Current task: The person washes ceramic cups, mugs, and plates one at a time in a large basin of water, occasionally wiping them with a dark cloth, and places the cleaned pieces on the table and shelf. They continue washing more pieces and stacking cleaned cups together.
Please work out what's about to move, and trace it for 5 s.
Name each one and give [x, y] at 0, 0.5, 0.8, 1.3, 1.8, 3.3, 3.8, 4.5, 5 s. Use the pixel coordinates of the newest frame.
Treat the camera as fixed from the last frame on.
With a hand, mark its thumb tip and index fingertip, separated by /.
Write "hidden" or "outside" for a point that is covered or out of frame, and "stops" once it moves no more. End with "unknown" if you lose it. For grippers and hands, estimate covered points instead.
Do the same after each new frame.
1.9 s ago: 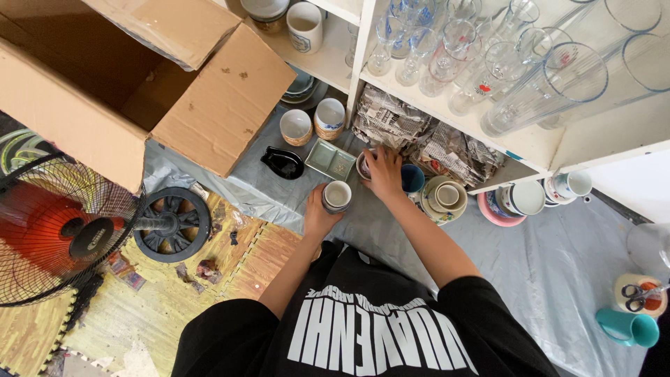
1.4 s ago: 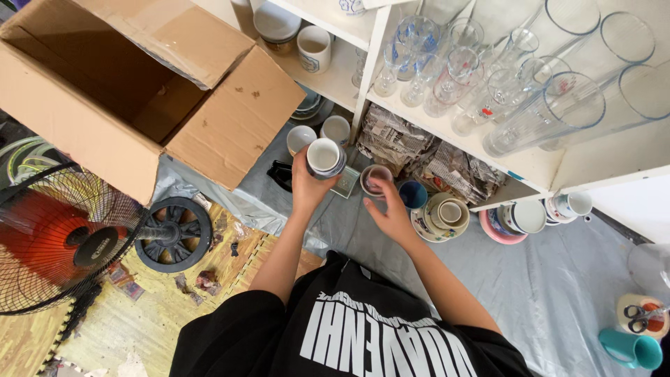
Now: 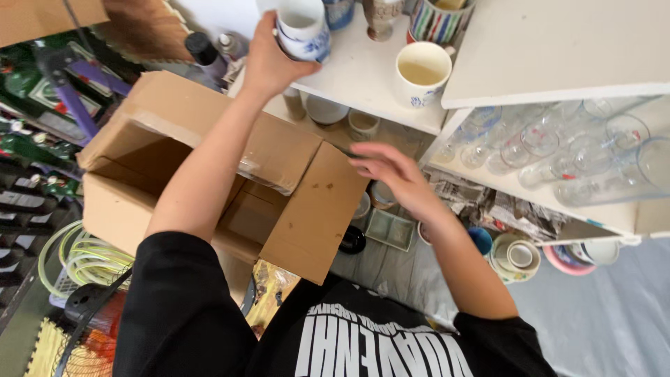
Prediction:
stack of blue-and-white ceramic cups: [304, 29] [297, 57] [301, 50] stops
pink cup in a white bowl: [425, 231] [425, 231] [425, 231] [431, 235] [387, 146] [352, 59] stops
blue cup: [478, 241] [478, 241] [478, 241] [478, 241] [478, 241] [478, 241] [478, 241] [436, 222] [392, 142]
left hand: [316, 65]/[281, 12] [303, 76]/[278, 31] [328, 222]/[322, 163] [374, 257]/[376, 227] [343, 157]/[342, 134] [278, 200]/[266, 159] [379, 238]/[379, 241] [395, 231]/[400, 240] [374, 194]/[369, 181]
right hand: [375, 164]/[362, 146] [484, 246]/[473, 236] [435, 250]/[431, 244] [434, 237]/[426, 234] [410, 155]/[390, 159] [446, 222]/[434, 209] [446, 262]/[470, 252] [428, 240]/[436, 237] [385, 161]/[393, 155]

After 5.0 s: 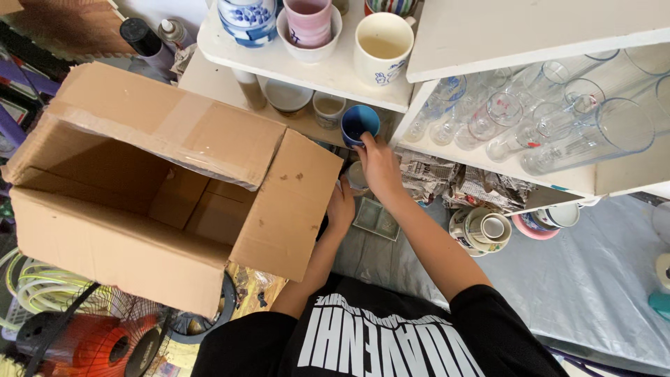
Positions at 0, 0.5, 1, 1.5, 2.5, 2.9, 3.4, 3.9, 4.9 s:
black ceramic dish: [322, 225] [322, 225] [322, 225] [322, 225] [377, 236] [406, 213] [390, 206] stops
stack of floral plates and cream cups: [484, 229] [484, 229] [484, 229] [484, 229] [484, 229] [484, 229] [484, 229] [484, 229] [452, 229]
left hand: [347, 182]/[341, 169] [342, 164]/[337, 146] [357, 203]/[356, 197] [381, 229]/[372, 217] [379, 254]/[364, 217] [385, 227]/[371, 201] [380, 228]/[370, 210] [391, 237]/[388, 222] [405, 228]/[402, 226]
right hand: [355, 147]/[362, 139] [352, 139]/[362, 123] [390, 230]/[399, 231] [398, 219]/[399, 220] [377, 237]/[376, 225] [416, 211]/[418, 206] [400, 198]/[398, 192] [408, 222]/[411, 215] [437, 235]/[437, 230]

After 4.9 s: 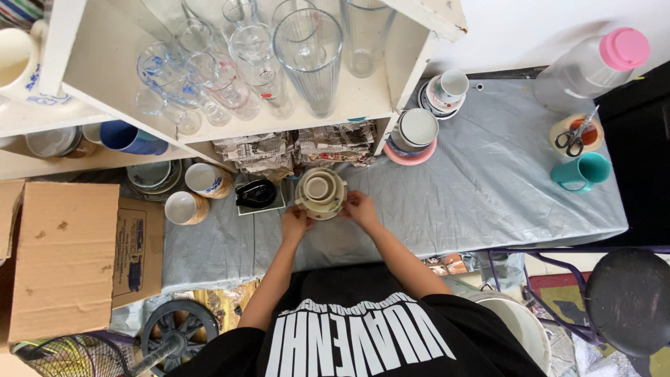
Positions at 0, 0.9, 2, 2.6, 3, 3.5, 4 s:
stack of small patterned bowls and saucers: [441, 98] [444, 98] [464, 161] [430, 174] [408, 170] [406, 163] [406, 163]
small white teacup: [452, 85] [447, 88] [470, 152] [436, 167] [412, 155] [443, 210] [492, 327]
pink plate stacked with bowls: [412, 137] [412, 137] [411, 132] [414, 112] stops
left hand: [307, 203]/[307, 201] [365, 226]/[364, 226] [411, 156]/[411, 154] [413, 135]/[413, 134] [414, 177]/[400, 137] [430, 222]/[433, 187] [471, 329]/[487, 314]
right hand: [339, 197]/[339, 191] [442, 108]/[437, 112] [458, 173]/[456, 177] [427, 185]/[424, 188] [404, 180]/[401, 187] [444, 229]/[445, 213] [481, 326]/[498, 313]

